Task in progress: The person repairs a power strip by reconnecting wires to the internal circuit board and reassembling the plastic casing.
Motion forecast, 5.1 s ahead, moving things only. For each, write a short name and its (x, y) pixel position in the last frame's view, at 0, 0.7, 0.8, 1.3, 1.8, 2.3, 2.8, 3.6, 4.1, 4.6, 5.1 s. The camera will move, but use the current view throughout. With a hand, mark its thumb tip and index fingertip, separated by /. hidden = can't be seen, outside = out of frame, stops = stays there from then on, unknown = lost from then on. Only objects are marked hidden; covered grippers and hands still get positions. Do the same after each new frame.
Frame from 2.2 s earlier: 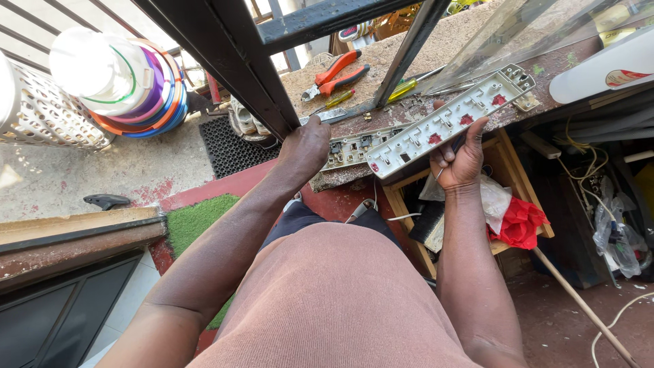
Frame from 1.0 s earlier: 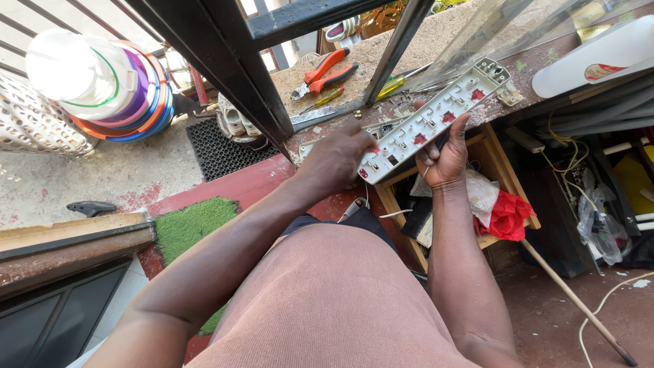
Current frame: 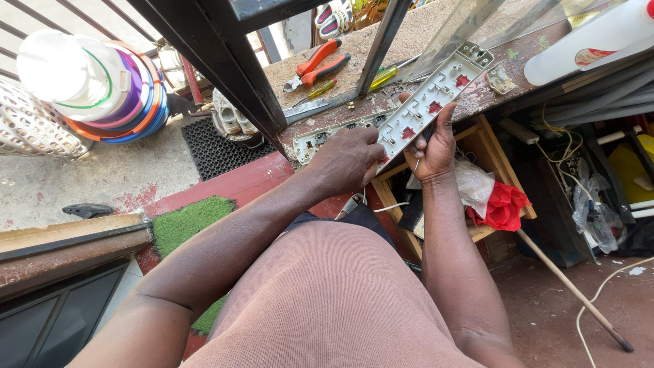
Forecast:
white power strip front casing with red switches: (427, 108) (427, 111) (428, 111) (435, 125) (446, 152) (418, 158) (390, 149) (373, 144) (397, 137) stops
cream power strip back casing with socket contacts: (347, 128) (347, 128) (347, 128) (347, 128) (380, 127) (374, 129) (327, 127) (305, 122) (366, 113) (387, 106) (405, 120)
left hand: (377, 165)/(376, 160) (381, 163)/(378, 161) (376, 170)/(379, 166) (369, 146)/(368, 114) (353, 154)/(346, 118) (342, 157)/(327, 124) (319, 157)/(304, 117) (316, 160)/(307, 121) (342, 156)/(340, 107) (374, 149)/(352, 105) (366, 133)/(366, 149)
right hand: (456, 104)/(405, 99) (455, 105)/(403, 101) (455, 106)/(403, 102) (474, 119)/(424, 108) (482, 148)/(443, 135) (455, 148)/(420, 138) (425, 148)/(407, 151) (404, 137)/(400, 147) (394, 116)/(392, 134) (397, 95)/(395, 111) (415, 93)/(405, 112)

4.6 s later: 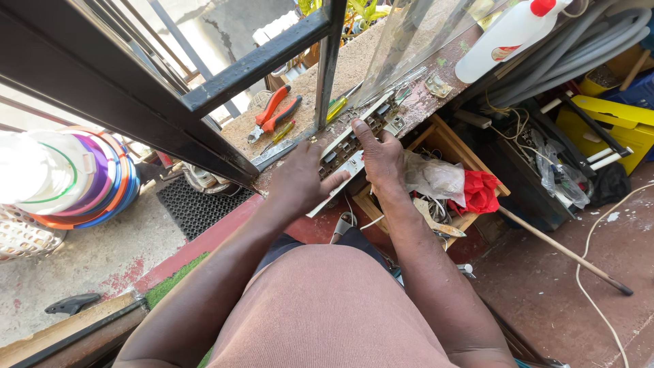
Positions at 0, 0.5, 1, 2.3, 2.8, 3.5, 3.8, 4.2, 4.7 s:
cream power strip back casing with socket contacts: (343, 142) (347, 149) (346, 139) (356, 137) (360, 139) (359, 146) (352, 134) (338, 142) (329, 151)
left hand: (348, 173)/(319, 139) (337, 161)/(342, 174) (337, 163)/(339, 165) (351, 172)/(334, 147) (354, 178)/(334, 141) (354, 181)/(335, 146) (343, 165)/(332, 142) (323, 161)/(331, 165) (309, 164)/(328, 169)
right hand: (355, 122)/(358, 135) (370, 117)/(368, 133) (406, 116)/(393, 127) (415, 90)/(409, 102) (409, 102)/(408, 105) (407, 112)/(405, 114) (411, 90)/(405, 98) (389, 121)/(388, 117) (370, 126)/(375, 125)

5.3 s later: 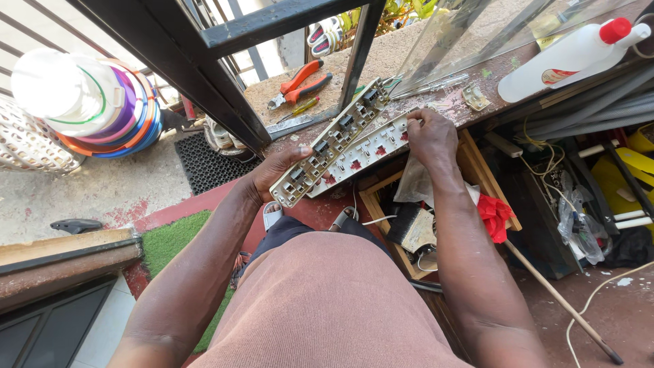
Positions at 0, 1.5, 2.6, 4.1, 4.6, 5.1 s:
cream power strip back casing with socket contacts: (330, 142) (329, 145) (370, 137) (375, 146) stops
left hand: (307, 149)/(327, 162) (305, 150)/(324, 161) (357, 169)/(343, 139) (360, 180)/(352, 142) stops
right hand: (411, 120)/(408, 119) (408, 108)/(410, 110) (437, 101)/(436, 113) (426, 132)/(430, 133) stops

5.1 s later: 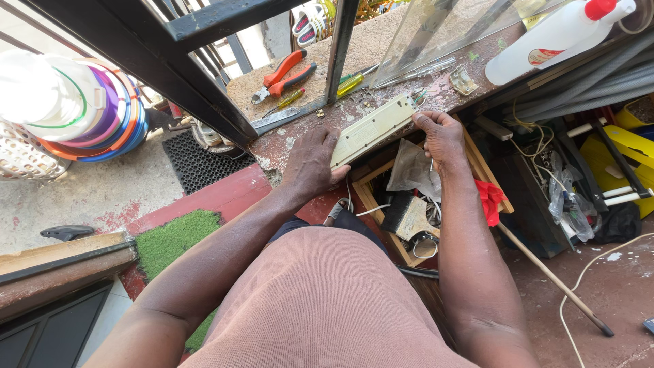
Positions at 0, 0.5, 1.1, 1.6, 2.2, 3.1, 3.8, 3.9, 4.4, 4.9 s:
white power strip front casing with red switches: (369, 144) (369, 144) (369, 144) (369, 144) (369, 144) (369, 144) (368, 140) (369, 141) (355, 142) (328, 154)
cream power strip back casing with socket contacts: (363, 134) (361, 133) (363, 132) (363, 129) (362, 129) (362, 129) (360, 130) (361, 130) (349, 132) (330, 140)
left hand: (347, 170)/(337, 129) (346, 170)/(335, 128) (349, 171)/(338, 131) (349, 167)/(338, 126) (349, 168)/(337, 128) (347, 168)/(336, 125) (346, 169)/(335, 124) (345, 169)/(334, 125) (327, 164)/(324, 119) (287, 183)/(255, 129)
right hand: (415, 117)/(419, 117) (419, 111)/(421, 112) (419, 113)/(420, 115) (418, 111)/(420, 113) (417, 111)/(419, 113) (417, 112)/(418, 114) (415, 113)/(416, 115) (415, 112)/(417, 113) (417, 113)/(420, 115) (361, 158)/(353, 112)

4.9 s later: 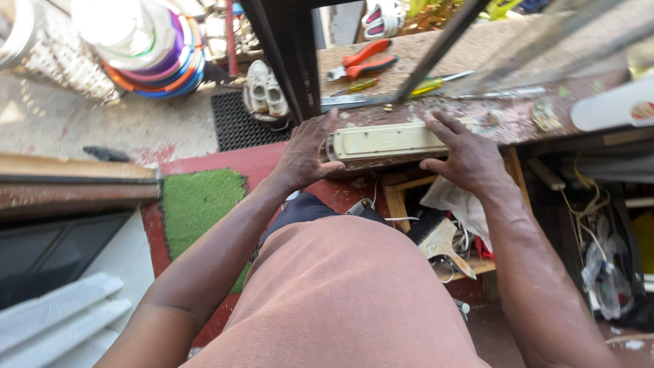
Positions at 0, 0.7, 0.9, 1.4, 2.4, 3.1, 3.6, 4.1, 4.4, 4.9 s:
white power strip front casing with red switches: (399, 153) (386, 147) (387, 147) (390, 150) (410, 153) (410, 153) (410, 153) (413, 156) (415, 157) (420, 160)
cream power strip back casing with socket contacts: (396, 140) (384, 135) (385, 135) (386, 139) (406, 143) (406, 143) (406, 143) (406, 145) (409, 147) (415, 150)
left hand: (342, 168)/(332, 107) (327, 166)/(315, 109) (326, 170)/(316, 113) (325, 171)/(324, 127) (424, 162)/(415, 124) (423, 161)/(417, 124) (421, 163)/(415, 124) (419, 167)/(420, 124) (420, 169)/(422, 126) (420, 164)/(408, 145)
right hand: (423, 167)/(430, 120) (404, 157)/(404, 115) (402, 158)/(401, 115) (404, 159)/(401, 117) (473, 150)/(471, 155) (473, 157)/(465, 156) (461, 148)/(452, 160) (457, 151)/(444, 163) (451, 149)/(439, 161) (458, 152)/(447, 159)

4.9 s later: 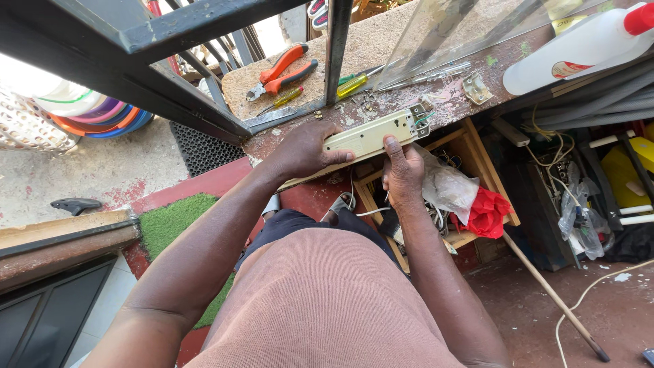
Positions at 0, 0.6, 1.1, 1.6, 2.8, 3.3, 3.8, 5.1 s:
white power strip front casing with red switches: (353, 154) (352, 157) (350, 158) (348, 159) (342, 160) (340, 161) (334, 162) (330, 162)
cream power strip back casing with socket contacts: (346, 145) (347, 152) (345, 154) (342, 156) (335, 160) (333, 159) (329, 161) (325, 161)
left hand: (353, 160)/(342, 141) (354, 152)/(351, 155) (354, 152)/(350, 157) (347, 163)/(354, 161) (334, 176)/(344, 153) (342, 164)/(347, 156) (345, 153)/(357, 145) (353, 146)/(353, 145)
right hand: (390, 138)/(385, 145) (394, 127)/(389, 136) (394, 126)/(388, 137) (388, 127)/(383, 134) (373, 141)/(372, 139) (369, 135)/(369, 137) (364, 138)/(364, 136) (386, 95)/(392, 82)

